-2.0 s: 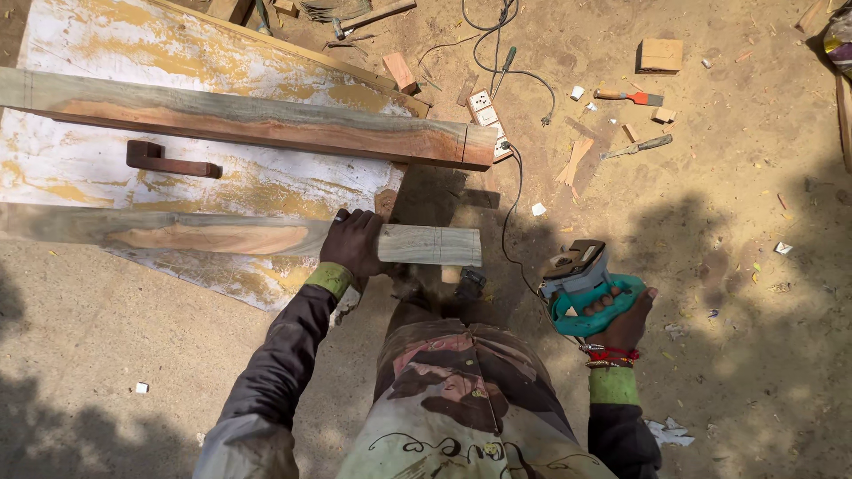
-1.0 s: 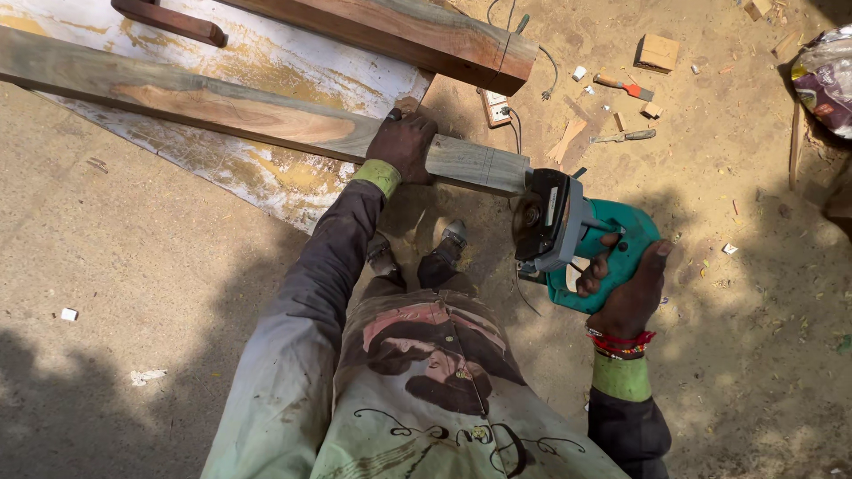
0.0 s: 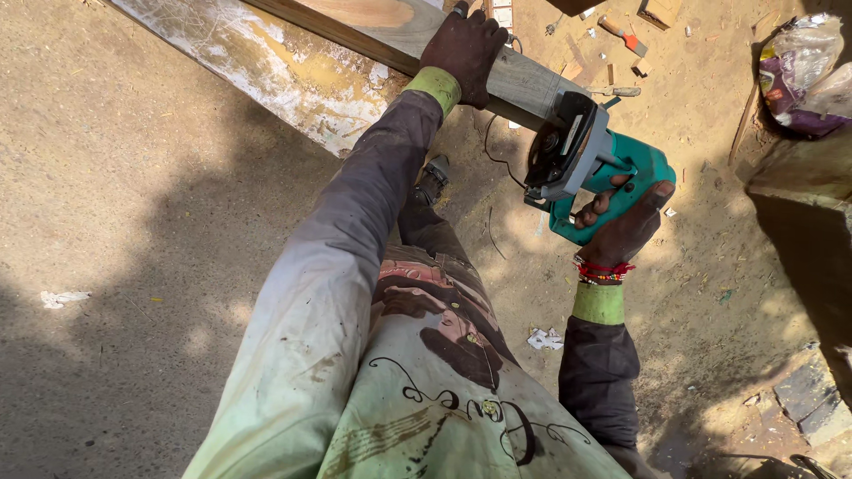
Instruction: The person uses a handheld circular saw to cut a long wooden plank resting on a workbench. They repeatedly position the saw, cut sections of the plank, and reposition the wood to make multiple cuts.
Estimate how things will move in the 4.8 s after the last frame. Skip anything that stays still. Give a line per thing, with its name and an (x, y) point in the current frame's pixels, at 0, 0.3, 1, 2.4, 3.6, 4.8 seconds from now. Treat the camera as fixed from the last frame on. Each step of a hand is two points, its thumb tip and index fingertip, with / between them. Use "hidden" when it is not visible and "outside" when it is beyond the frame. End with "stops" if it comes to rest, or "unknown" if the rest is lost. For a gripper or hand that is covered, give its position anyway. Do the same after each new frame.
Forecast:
teal circular saw: (595, 170) (597, 163) (589, 163) (585, 126) (620, 54) (595, 293)
grey wooden plank with an orange patch: (399, 33) (398, 33) (402, 33) (419, 54) (401, 50) outside
left hand: (476, 99)/(492, 35) (476, 100)/(494, 31) (473, 98)/(495, 32) (472, 100)/(484, 41) (474, 110)/(478, 52) (434, 162)/(462, 88)
right hand: (676, 188)/(616, 182) (678, 184)/(619, 178) (664, 193)/(609, 186) (666, 158)/(613, 155) (717, 77)/(653, 71) (651, 331)/(614, 311)

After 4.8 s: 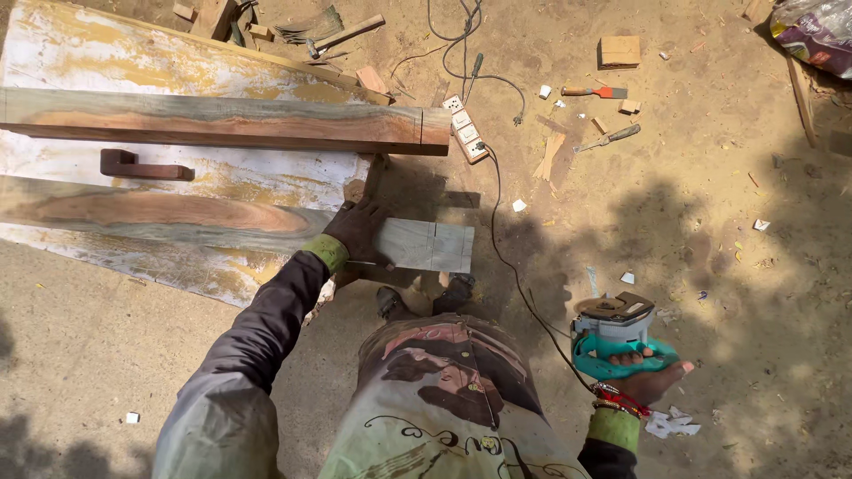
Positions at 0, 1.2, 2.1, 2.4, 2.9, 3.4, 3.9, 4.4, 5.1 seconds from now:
teal circular saw: (618, 338) (592, 319) (436, 211) (420, 144) (405, 148) (419, 139) (404, 139) (405, 150) (388, 150)
grey wooden plank with an orange patch: (233, 221) (250, 250) (286, 213) stops
left hand: (384, 273)/(390, 213) (363, 288)/(352, 271) (380, 375)/(371, 373) (400, 389)/(395, 389) (353, 257)/(348, 253) (389, 107)/(382, 118) (362, 79)/(379, 102) (361, 84)/(382, 114) (356, 104)/(364, 123)
right hand: (700, 365)/(648, 353) (662, 322)/(622, 325) (456, 218)/(463, 207) (437, 144)/(446, 131) (419, 143)/(423, 133) (413, 150)/(424, 144) (397, 152)/(413, 150) (396, 162)/(410, 156) (385, 159)/(391, 146)

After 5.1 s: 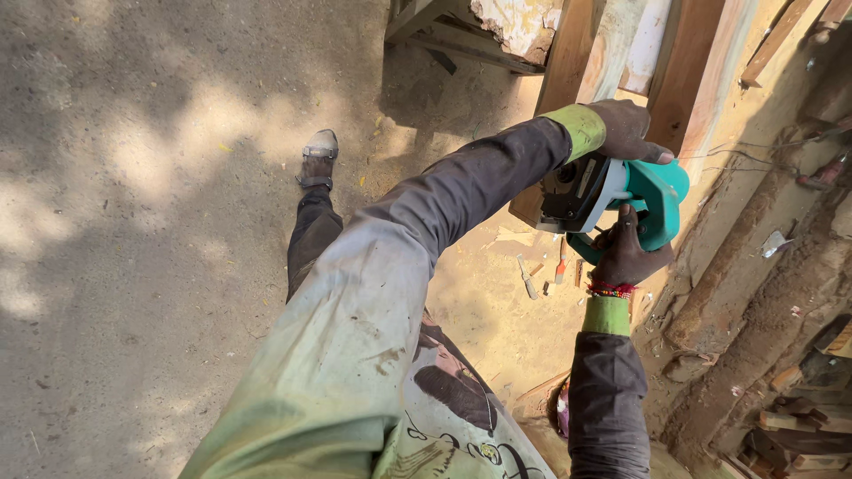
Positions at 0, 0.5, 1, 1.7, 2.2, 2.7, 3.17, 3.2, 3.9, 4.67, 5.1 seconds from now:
teal circular saw: (615, 194) (649, 199) (632, 235) (657, 289) (676, 217) (665, 220) (662, 218) (662, 218) (661, 209) (644, 204) (644, 199)
grey wooden plank with an orange patch: (588, 67) (588, 67) outside outside outside outside outside outside outside outside (626, 18)
left hand: (667, 162)/(619, 152) (653, 209)/(668, 140) (649, 176)/(677, 136) (586, 117)/(636, 99) (605, 123)/(648, 105) (596, 122)/(639, 102) stops
right hand: (626, 205)/(633, 206) (640, 204)/(648, 199) (609, 264)/(603, 254) (701, 361)/(657, 310) (743, 263)/(676, 234) (724, 266)/(662, 239) (719, 266)/(658, 238) (719, 266)/(658, 238) (720, 263)/(657, 236) (688, 260)/(633, 235) (694, 258)/(641, 235)

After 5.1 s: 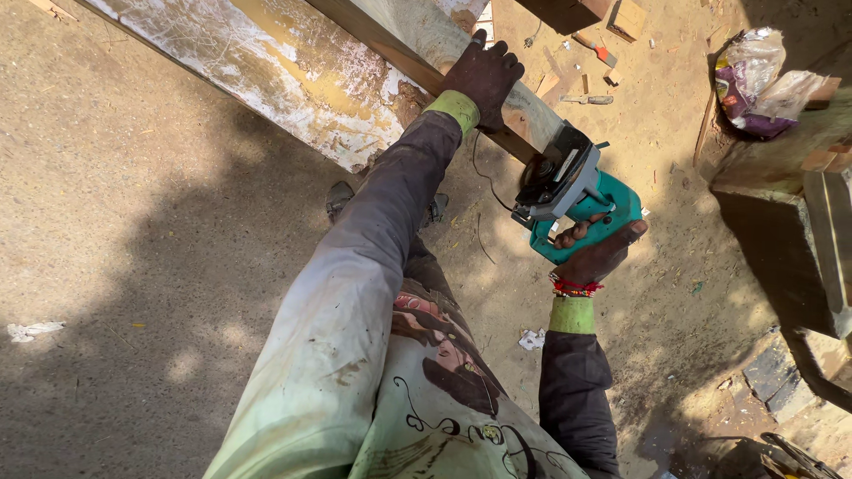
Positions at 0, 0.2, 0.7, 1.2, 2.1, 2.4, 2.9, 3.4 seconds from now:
teal circular saw: (575, 194) (578, 190) (585, 183) (590, 167) (696, 210) (649, 279) (597, 270) (612, 285)
grey wooden plank with an orange patch: (426, 53) (426, 52) (431, 58) (430, 58) (336, 25) (314, 61) (333, 76) (334, 63)
left hand: (495, 122)/(507, 73) (492, 120)/(505, 74) (495, 127)/(507, 73) (496, 127)/(505, 77) (468, 155)/(491, 107) (442, 181)/(468, 159) (445, 217)/(466, 176) (469, 187)/(474, 139)
right hand: (649, 227)/(599, 220) (654, 223)/(603, 216) (662, 214)/(610, 209) (670, 195)/(616, 193) (782, 254)/(723, 232) (722, 309)/(674, 296) (653, 300)/(618, 288) (676, 316)/(635, 301)

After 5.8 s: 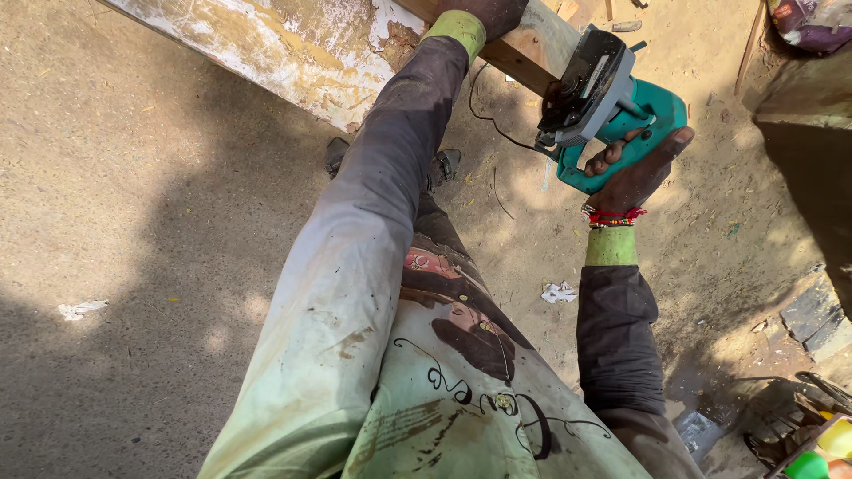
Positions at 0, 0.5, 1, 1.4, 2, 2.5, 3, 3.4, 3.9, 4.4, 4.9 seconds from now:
teal circular saw: (610, 109) (605, 101) (609, 96) (612, 87) (621, 68) (698, 49) (625, 233) (594, 236) (610, 235) (573, 277) (547, 299)
grey wooden plank with an orange patch: hidden (510, 41) (515, 42) (511, 45) (499, 44) (505, 58) (714, 26) (719, 21) hidden hidden hidden
right hand: (697, 138)/(632, 140) (698, 136)/(631, 139) (703, 124)/(636, 128) (708, 116)/(640, 120) (720, 79)/(648, 92) (818, 81)/(730, 67) (699, 248)/(653, 242) (653, 262)/(617, 254) (677, 240)/(631, 220) (636, 298)/(597, 271) (601, 342)/(569, 312)

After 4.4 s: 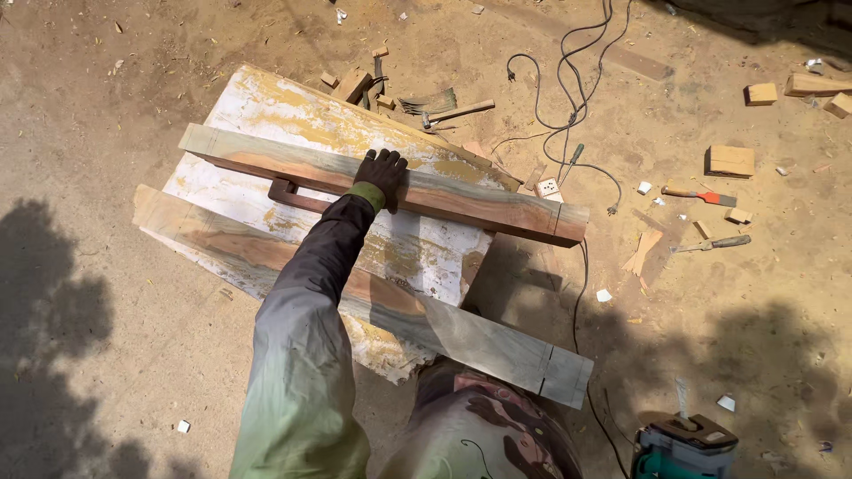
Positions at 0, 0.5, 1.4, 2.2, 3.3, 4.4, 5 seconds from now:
teal circular saw: (684, 450) outside (680, 457) (601, 267) (591, 257) (588, 263) (573, 253)
reddish-brown and grey wooden plank: (379, 184) (344, 214) (355, 211) (367, 208) (450, 212) (491, 215) (533, 212)
left hand: (397, 213)/(406, 165) (377, 239)/(396, 200) (421, 245)/(434, 204) (496, 245)/(502, 213) (526, 238)/(517, 190) (530, 229)/(525, 187) (535, 229)/(530, 187)
right hand: (785, 475)/(715, 439) outside outside/(719, 471) (678, 247)/(632, 262) (664, 241)/(628, 259) (656, 274)/(624, 282) (648, 267)/(613, 275)

